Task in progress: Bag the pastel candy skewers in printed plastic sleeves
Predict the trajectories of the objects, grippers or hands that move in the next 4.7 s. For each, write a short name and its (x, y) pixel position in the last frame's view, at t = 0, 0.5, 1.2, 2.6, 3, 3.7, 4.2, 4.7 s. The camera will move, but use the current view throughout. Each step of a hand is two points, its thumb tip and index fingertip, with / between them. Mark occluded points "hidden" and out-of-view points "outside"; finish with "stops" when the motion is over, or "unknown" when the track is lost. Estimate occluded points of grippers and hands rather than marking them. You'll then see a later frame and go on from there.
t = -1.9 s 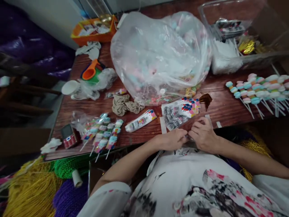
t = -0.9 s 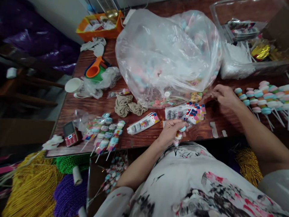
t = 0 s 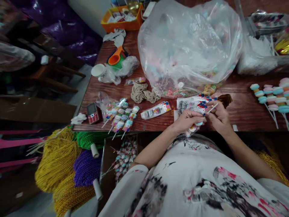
pastel candy skewer in printed sleeve: (195, 125) (189, 126) (191, 119) (186, 142) (192, 130) (196, 133) (181, 116) (154, 148)
gold twist tie: (206, 115) (202, 119) (197, 112) (202, 147) (201, 137) hidden hidden hidden
left hand: (208, 119)/(206, 121) (201, 118)/(199, 119) (197, 116)/(198, 120) (199, 152)/(196, 150) (190, 130)/(185, 128) (191, 104)/(193, 89) (184, 120)/(184, 122) (149, 150)/(149, 151)
right hand: (206, 113)/(206, 107) (204, 121)/(206, 124) (200, 116)/(196, 114) (207, 148)/(201, 147) (202, 133)/(200, 135) (195, 119)/(192, 118) (189, 117)/(188, 117) (166, 145)/(167, 147)

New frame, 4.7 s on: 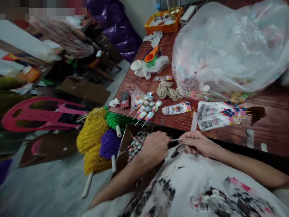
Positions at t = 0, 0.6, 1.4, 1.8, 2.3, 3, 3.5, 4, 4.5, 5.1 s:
stack of printed plastic sleeves: (220, 115) (221, 109) (224, 111) (223, 111) (222, 110) (217, 112) (224, 116) (230, 112) (225, 114) (225, 113)
left hand: (164, 142)/(164, 144) (220, 121)/(219, 121) (216, 124)/(218, 107) (216, 121)/(222, 106) (215, 121)/(219, 102) (217, 127)/(234, 126) (214, 120)/(222, 108) (215, 111)/(219, 110) (217, 124)/(218, 111) (218, 124)/(221, 111)
right hand: (182, 142)/(182, 144) (257, 140)/(255, 137) (234, 124)/(238, 112) (228, 119)/(233, 103) (231, 120)/(245, 102) (234, 124)/(256, 105) (231, 124)/(232, 114) (235, 124)/(252, 108) (242, 126)/(239, 112) (241, 124)/(239, 114)

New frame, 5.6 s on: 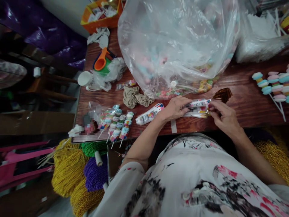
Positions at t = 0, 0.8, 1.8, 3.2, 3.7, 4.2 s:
stack of printed plastic sleeves: (195, 108) (194, 108) (171, 102) (204, 103) (197, 106) (193, 104)
left hand: (189, 110)/(194, 103) (184, 107)/(191, 105) (183, 99)/(183, 96) (193, 108)/(194, 110) (189, 111)/(190, 112) (192, 108)/(186, 109)
right hand: (213, 112)/(208, 104) (211, 111)/(207, 100) (186, 109)/(186, 104) outside unknown

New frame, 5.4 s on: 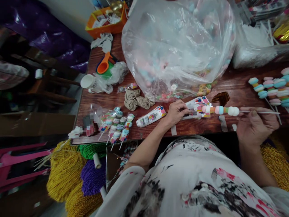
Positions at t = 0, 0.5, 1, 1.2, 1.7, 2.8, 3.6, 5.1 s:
pastel candy skewer: (222, 110) (220, 115) (212, 111) (209, 110) (205, 114) (203, 123) (201, 119) (192, 126)
single printed plastic sleeve: (195, 111) (194, 113) (194, 113) (196, 111) (197, 115) (199, 125) (196, 119) (192, 126)
left hand: (192, 111)/(188, 112) (193, 113)/(190, 113) (193, 114)/(190, 113) (193, 114)/(191, 114) (206, 126)/(202, 117) (207, 146)/(198, 102) (190, 121)/(190, 119) unknown
right hand: (249, 112)/(252, 111) (250, 117)/(254, 118) unknown

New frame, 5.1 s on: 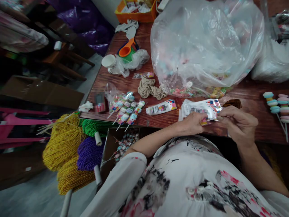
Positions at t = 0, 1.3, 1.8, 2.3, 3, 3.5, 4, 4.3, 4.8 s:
pastel candy skewer: (203, 121) (199, 135) (184, 140) (201, 126) (198, 123) (201, 122) (199, 119) (203, 117) (205, 117)
single printed plastic sleeve: (203, 121) (198, 136) (184, 140) (201, 126) (198, 123) (201, 122) (199, 119) (203, 117) (205, 117)
gold twist tie: hidden hidden hidden hidden hidden (232, 114) (207, 116) (208, 116) (213, 116)
right hand: (217, 119)/(218, 117) (205, 122)/(206, 120) (206, 133)/(199, 133) (214, 127)/(208, 123) (229, 113)/(231, 116) (233, 118)/(234, 115) (211, 121)/(205, 115) (214, 121)/(210, 116) (208, 120)/(208, 118)

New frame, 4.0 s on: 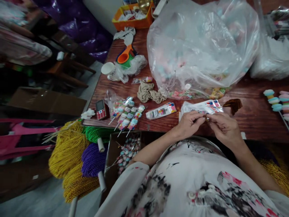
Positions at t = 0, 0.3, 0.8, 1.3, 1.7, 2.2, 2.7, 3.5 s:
pastel candy skewer: (199, 121) (203, 119) (205, 119) (206, 123) (195, 141) (196, 143) (203, 104) (167, 129)
single printed plastic sleeve: (199, 121) (203, 119) (205, 119) (206, 123) (194, 140) (195, 142) (203, 103) (166, 128)
gold twist tie: (207, 118) (208, 118) (213, 117) (215, 121) (211, 136) (207, 147) (208, 121) hidden
left hand: (205, 120)/(207, 122) (205, 118)/(204, 124) (211, 120)/(211, 123) (214, 123)/(208, 128) (212, 148)/(207, 148) (201, 145)/(196, 145) (211, 120)/(211, 119) (169, 138)/(175, 138)
right hand: (212, 122)/(205, 117) (214, 123)/(210, 118) (208, 122)/(209, 120) (212, 124)/(215, 127) (220, 148)/(212, 148) (211, 149)/(208, 149) (209, 119)/(209, 124) (175, 138)/(179, 142)

